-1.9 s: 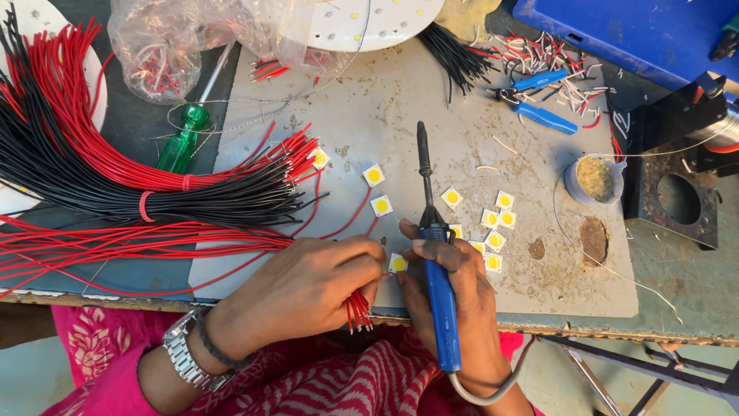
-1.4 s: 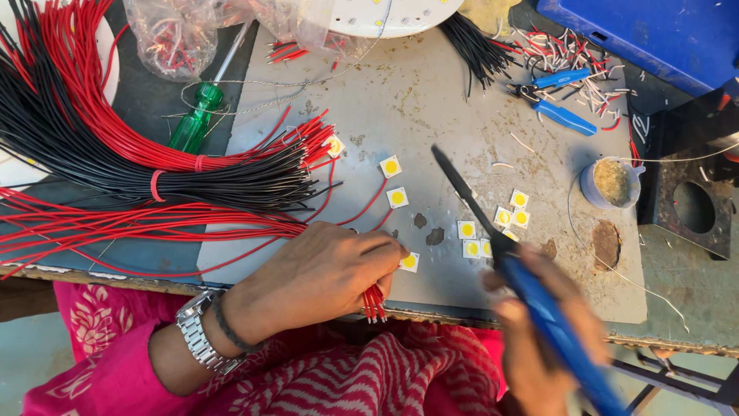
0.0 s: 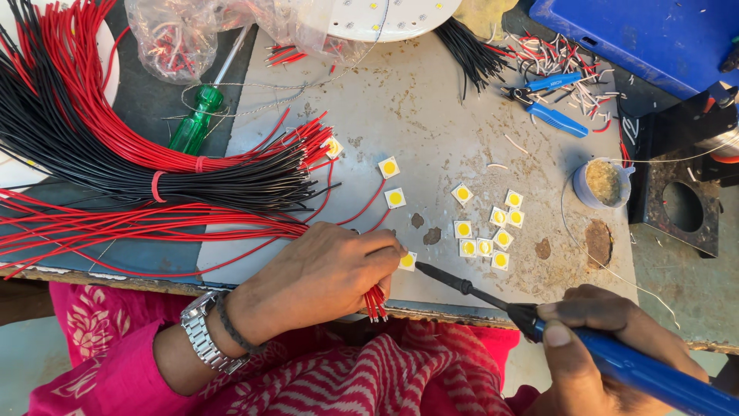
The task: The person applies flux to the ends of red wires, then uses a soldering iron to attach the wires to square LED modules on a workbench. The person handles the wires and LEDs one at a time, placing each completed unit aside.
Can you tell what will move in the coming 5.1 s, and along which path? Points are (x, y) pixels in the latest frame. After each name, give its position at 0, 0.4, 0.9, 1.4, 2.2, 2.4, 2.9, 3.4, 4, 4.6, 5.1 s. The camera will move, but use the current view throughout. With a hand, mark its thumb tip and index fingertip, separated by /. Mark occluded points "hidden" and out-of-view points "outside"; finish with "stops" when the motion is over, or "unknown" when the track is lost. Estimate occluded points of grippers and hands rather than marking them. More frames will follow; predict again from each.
blue soldering iron: (583, 344) (559, 336) (563, 342) (563, 337) (499, 241) (480, 247) (464, 247) (462, 249) (450, 249) (444, 249) (590, 316)
loose bunch of red wires: (191, 222) (189, 222) (191, 222) (190, 222) (225, 232) (215, 232) (210, 230) (203, 227) stops
square white and yellow LED module: (408, 261) (408, 261) (408, 261) (408, 261) (395, 179) (400, 185) stops
square white and yellow LED module: (463, 229) (463, 229) (463, 229) (463, 229) (460, 231) (436, 253) (431, 256) (425, 261) (412, 259) stops
square white and yellow LED module: (395, 198) (395, 198) (395, 198) (395, 198) (387, 164) (376, 168) stops
left hand: (378, 283)/(382, 268) (381, 286)/(383, 271) (380, 284)/(385, 269) (382, 286)/(384, 269) (366, 249)/(377, 224) (369, 243)/(376, 224) (387, 269)/(385, 254) (378, 273)/(384, 256) (380, 279)/(379, 267) (382, 285)/(376, 272) (390, 286)/(396, 265)
right hand: (548, 321)/(555, 306) (524, 323)/(529, 310) (530, 323)/(537, 318) (535, 323)/(541, 308) (473, 246)/(483, 224) (446, 260)/(468, 232) (429, 272)/(449, 245) (423, 268)/(448, 240) (416, 267)/(437, 242) (410, 272)/(431, 243) (588, 319)/(590, 289)

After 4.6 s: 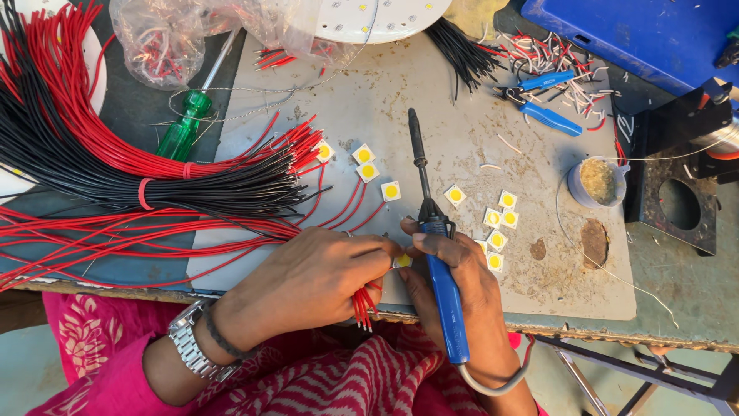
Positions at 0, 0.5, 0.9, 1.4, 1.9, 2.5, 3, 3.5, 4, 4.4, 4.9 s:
blue soldering iron: (438, 250) (586, 316) (572, 325) (585, 332) (587, 307) (483, 242) (472, 254) (453, 249) (444, 255) (564, 310) (559, 340)
loose bunch of red wires: (191, 231) (194, 233) (193, 233) (196, 232) (201, 238) (206, 238) (204, 237) (196, 235) stops
square white and yellow LED module: (391, 191) (391, 191) (391, 191) (391, 191) (391, 191) (372, 164) stops
square white and yellow LED module: (402, 261) (407, 261) (407, 261) (407, 261) (407, 261) (405, 209) (413, 211) (412, 234) (418, 242) stops
square white and yellow LED module: (460, 252) (460, 252) (460, 252) (460, 252) (460, 252) (454, 257) (432, 262) (408, 259) stops
left hand: (376, 287)/(370, 274) (385, 288)/(390, 266) (385, 286)/(387, 268) (378, 290)/(382, 273) (383, 287)/(384, 271) (366, 234)/(372, 210) (382, 279)/(397, 268) (374, 286)/(374, 266) (374, 286)/(376, 270) (377, 290)/(392, 266) (386, 289)/(388, 269)
right hand: (404, 273)/(424, 244) (582, 318)/(585, 288) (547, 315)/(546, 299) (559, 321)/(564, 310) (590, 301)/(586, 286) (448, 268)/(469, 232) (440, 276)/(465, 241) (414, 272)/(445, 238) (405, 276)/(437, 241) (603, 321)/(584, 289) (539, 328)/(535, 312)

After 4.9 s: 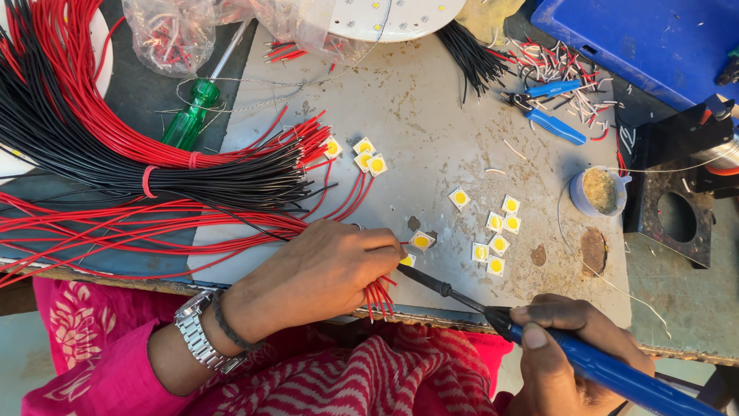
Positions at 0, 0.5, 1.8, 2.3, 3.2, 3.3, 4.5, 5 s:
blue soldering iron: (554, 344) (544, 349) (587, 290) (486, 244) (463, 250) (458, 253) (465, 266) (589, 348)
loose bunch of red wires: (196, 224) (199, 225) (214, 231) (218, 233) (199, 230) stops
square white and yellow LED module: (421, 242) (421, 242) (413, 208) (392, 170) (399, 177) stops
square white and yellow LED module: (406, 261) (406, 261) (406, 247) (417, 219) (409, 217) stops
square white and yellow LED module: (460, 198) (460, 198) (460, 198) (442, 241) (432, 257) (425, 256) (414, 265) (414, 265)
left hand: (384, 287)/(387, 268) (387, 286)/(388, 271) (372, 263)/(389, 248) (380, 238)/(389, 224) (385, 268)/(385, 252) (381, 272)/(380, 257) (385, 290)/(383, 269) (379, 295)/(386, 267)
right hand: (535, 332)/(531, 316) (524, 340)/(523, 324) (592, 282)/(588, 257) (463, 251)/(474, 225) (419, 263)/(449, 239) (416, 265)/(449, 244) (428, 275)/(453, 249) (581, 328)/(575, 320)

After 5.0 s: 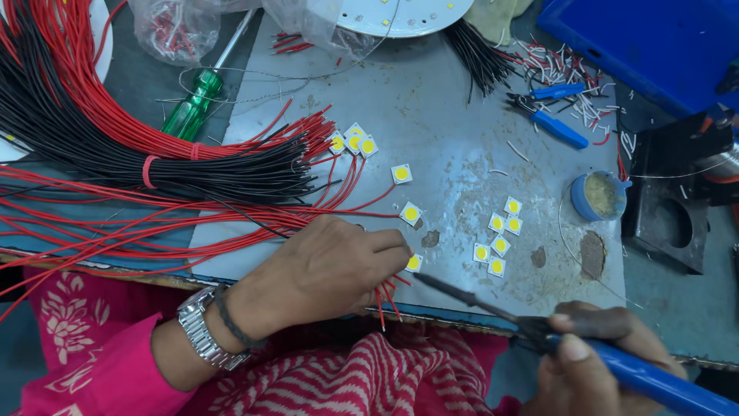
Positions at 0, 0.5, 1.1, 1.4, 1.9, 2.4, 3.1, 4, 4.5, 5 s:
blue soldering iron: (583, 349) (573, 343) (576, 350) (568, 344) (549, 282) (545, 276) (511, 265) (447, 268) (554, 308) (572, 338)
loose bunch of red wires: (199, 222) (201, 224) (200, 223) (199, 224) (235, 229) (206, 227) (231, 228) (197, 225) stops
square white and yellow LED module: (411, 214) (411, 214) (411, 214) (411, 214) (411, 214) (411, 214) (419, 186) (417, 169) stops
square white and yellow LED module: (413, 262) (413, 262) (413, 262) (413, 262) (431, 231) (423, 237) (411, 196) stops
square white and yellow LED module: (482, 252) (482, 252) (482, 252) (482, 252) (482, 252) (482, 252) (468, 256) (407, 268) stops
left hand: (376, 292)/(385, 264) (378, 291)/(389, 265) (383, 286)/(384, 267) (381, 292)/(386, 267) (366, 263)/(387, 234) (373, 266)/(386, 253) (376, 257)/(388, 240) (382, 285)/(381, 272) (382, 285)/(392, 266) (388, 284)/(397, 265)
right hand: (576, 329)/(570, 321) (546, 325)/(547, 316) (564, 335)/(561, 322) (543, 333)/(545, 318) (515, 278)/(536, 256) (517, 271)/(535, 249) (472, 271)/(503, 243) (410, 281)/(438, 251) (570, 345)/(568, 299) (552, 327)/(540, 315)

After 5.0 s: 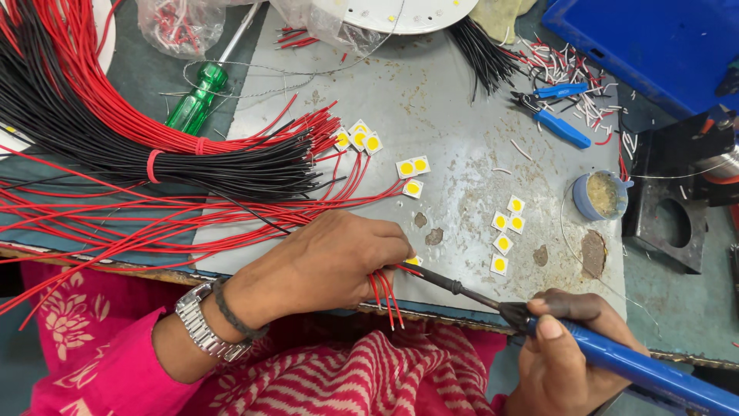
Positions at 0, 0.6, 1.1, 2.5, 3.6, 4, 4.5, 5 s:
blue soldering iron: (572, 335) (577, 344) (577, 344) (609, 299) (515, 285) (514, 279) (502, 278) (472, 281)
loose bunch of red wires: (202, 218) (204, 219) (204, 218) (232, 228) (210, 224) (215, 225) stops
square white and yellow LED module: (412, 261) (412, 261) (412, 261) (411, 257) (425, 244) stops
square white and yellow LED module: (499, 265) (499, 265) (499, 265) (499, 265) (474, 282) (470, 277) (460, 278) (432, 280)
left hand: (389, 280)/(398, 262) (389, 285)/(390, 265) (392, 285)/(389, 265) (383, 283)/(384, 266) (390, 277)/(391, 266) (392, 282)/(393, 273) stops
right hand: (552, 324)/(540, 312) (556, 332)/(551, 324) (551, 332)/(550, 317) (586, 298)/(610, 278) (476, 296)/(510, 268) (474, 292)/(509, 265) (464, 291)/(494, 261) (433, 293)/(464, 267)

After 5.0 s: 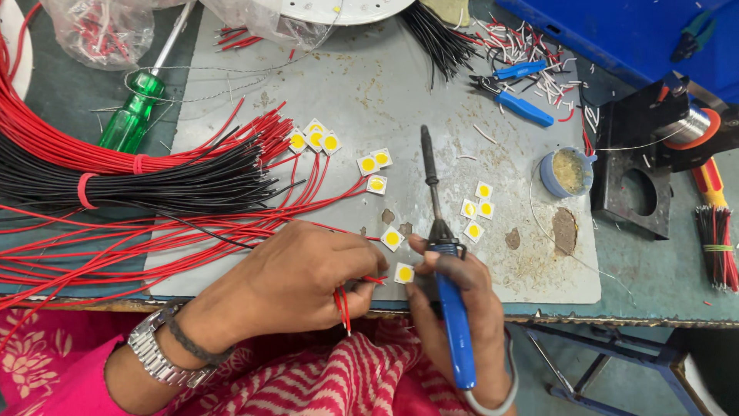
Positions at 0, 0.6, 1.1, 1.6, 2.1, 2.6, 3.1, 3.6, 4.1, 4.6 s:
blue soldering iron: (447, 268) (433, 268) (552, 318) (555, 336) (556, 337) (565, 334) (564, 337) (560, 333) (566, 339) (602, 289)
loose bunch of red wires: (173, 239) (170, 239) (166, 236) (169, 239) (168, 238) (173, 238) (173, 239) (173, 238) (172, 238) (210, 241)
left hand: (363, 288)/(370, 273) (362, 285)/(358, 276) (362, 285)/(372, 271) (365, 284)/(383, 268) (366, 282)/(377, 268) (368, 284)/(388, 266) (368, 284)/(388, 268) (370, 284)/(387, 268) (366, 286)/(384, 268) (359, 285)/(372, 272)
right hand: (411, 284)/(437, 255) (400, 286)/(422, 257) (583, 334)/(560, 317) (556, 326)/(543, 317) (556, 333)/(542, 322) (567, 331)/(559, 322) (567, 329)/(559, 326) (556, 328)/(548, 319) (569, 332)/(563, 330) (608, 284)/(608, 256)

